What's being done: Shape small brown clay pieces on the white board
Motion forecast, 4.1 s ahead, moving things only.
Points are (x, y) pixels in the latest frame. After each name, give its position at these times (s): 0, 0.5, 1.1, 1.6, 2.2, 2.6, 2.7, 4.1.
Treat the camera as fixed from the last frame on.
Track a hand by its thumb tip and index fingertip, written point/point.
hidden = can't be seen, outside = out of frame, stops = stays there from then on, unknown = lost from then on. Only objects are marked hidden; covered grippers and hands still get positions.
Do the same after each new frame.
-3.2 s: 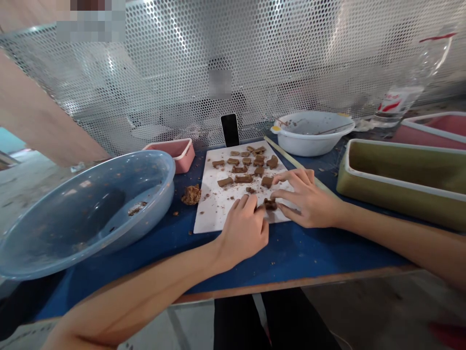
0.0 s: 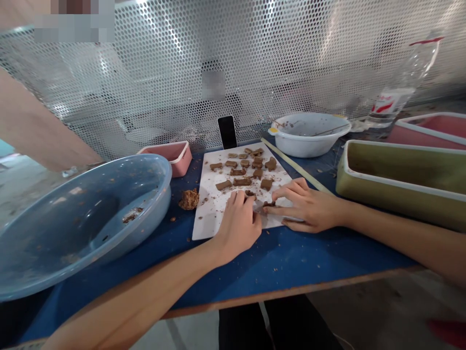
left hand: (251, 212)/(255, 210) (253, 212)/(256, 207) (254, 210)/(257, 206) (264, 209)/(262, 198) (268, 210)/(267, 201) (267, 209)/(267, 205) stops
right hand: (283, 219)/(263, 209) (282, 223)/(265, 212) (287, 218)/(272, 211) (284, 212)/(276, 206) (281, 194)/(275, 185) stops

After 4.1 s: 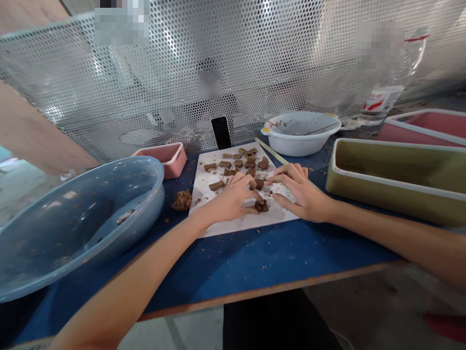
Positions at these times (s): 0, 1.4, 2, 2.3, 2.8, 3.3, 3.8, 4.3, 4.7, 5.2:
left hand: (260, 212)/(260, 206) (241, 197)/(256, 204) (240, 194)/(252, 195) (239, 194)/(250, 198) stops
right hand: (273, 194)/(268, 186) (276, 203)/(265, 200) (261, 223)/(262, 203) (260, 219)/(262, 205) (260, 215)/(261, 206) (263, 216)/(260, 208) (267, 217)/(263, 207) (269, 218)/(262, 208) (271, 222)/(262, 206) (271, 213)/(269, 211)

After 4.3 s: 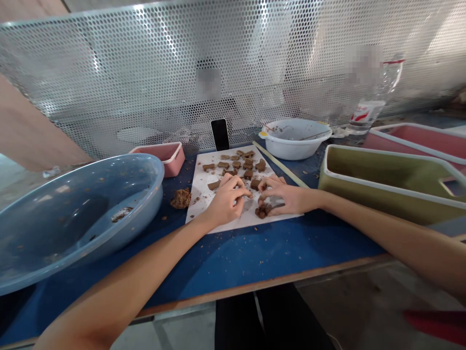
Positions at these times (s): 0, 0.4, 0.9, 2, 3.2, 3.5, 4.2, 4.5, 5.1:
left hand: (240, 193)/(249, 199) (240, 194)/(250, 199) (240, 194)/(247, 201) (240, 194)/(248, 201) (240, 193)/(249, 200) (240, 195)/(248, 201) (240, 195)/(248, 201) (267, 213)/(263, 209) (270, 216)/(263, 214)
right hand: (266, 217)/(258, 208) (268, 220)/(259, 205) (267, 212)/(266, 210) (266, 220)/(258, 204) (266, 224)/(256, 208) (269, 215)/(268, 213) (268, 215)/(265, 211) (282, 209)/(272, 212) (279, 217)/(268, 217)

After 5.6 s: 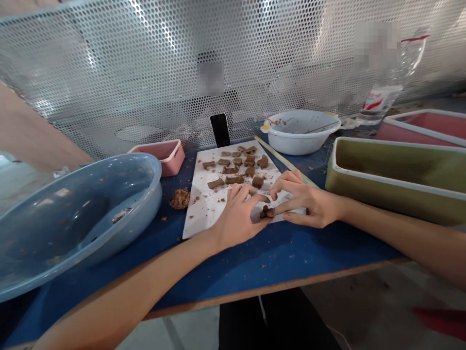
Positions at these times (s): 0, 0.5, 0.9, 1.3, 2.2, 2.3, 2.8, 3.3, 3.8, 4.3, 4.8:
left hand: (272, 217)/(265, 206) (272, 216)/(267, 203) (271, 216)/(266, 204) (272, 216)/(267, 204) (245, 200)/(253, 189) (244, 200)/(252, 189) (245, 200)/(253, 191) stops
right hand: (282, 218)/(271, 218) (282, 219)/(270, 218) (282, 219)/(270, 217) (283, 216)/(271, 216) (270, 223)/(261, 209) (270, 223)/(263, 209) (269, 223)/(267, 211) (269, 226)/(269, 212) (281, 208)/(274, 211) (281, 209)/(275, 212) (272, 229)/(267, 211)

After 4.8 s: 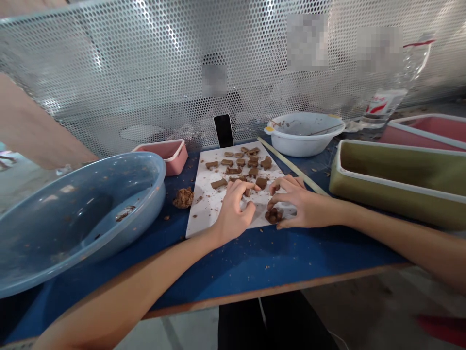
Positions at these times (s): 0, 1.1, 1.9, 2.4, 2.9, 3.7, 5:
small dark brown clay figure: (274, 215) (276, 216) (279, 217) (280, 219) (285, 217) (281, 204) (271, 206)
right hand: (275, 230)/(270, 212) (276, 227)/(275, 213) (275, 225)/(276, 215) (278, 226)/(279, 217) (286, 229)/(279, 214) (280, 212)/(270, 198) (272, 212)/(263, 196)

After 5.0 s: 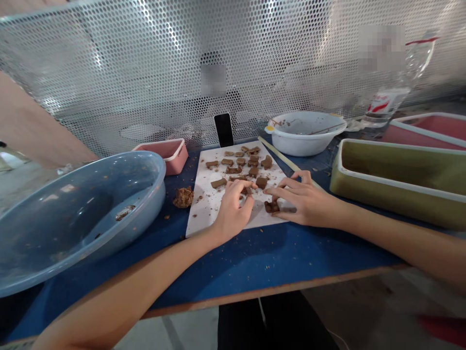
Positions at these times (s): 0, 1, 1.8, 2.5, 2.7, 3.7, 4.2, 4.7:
right hand: (273, 211)/(264, 196) (280, 200)/(275, 200) (277, 193)/(281, 195) (277, 192)/(277, 194) (276, 193)/(274, 192) (278, 200)/(273, 201) stops

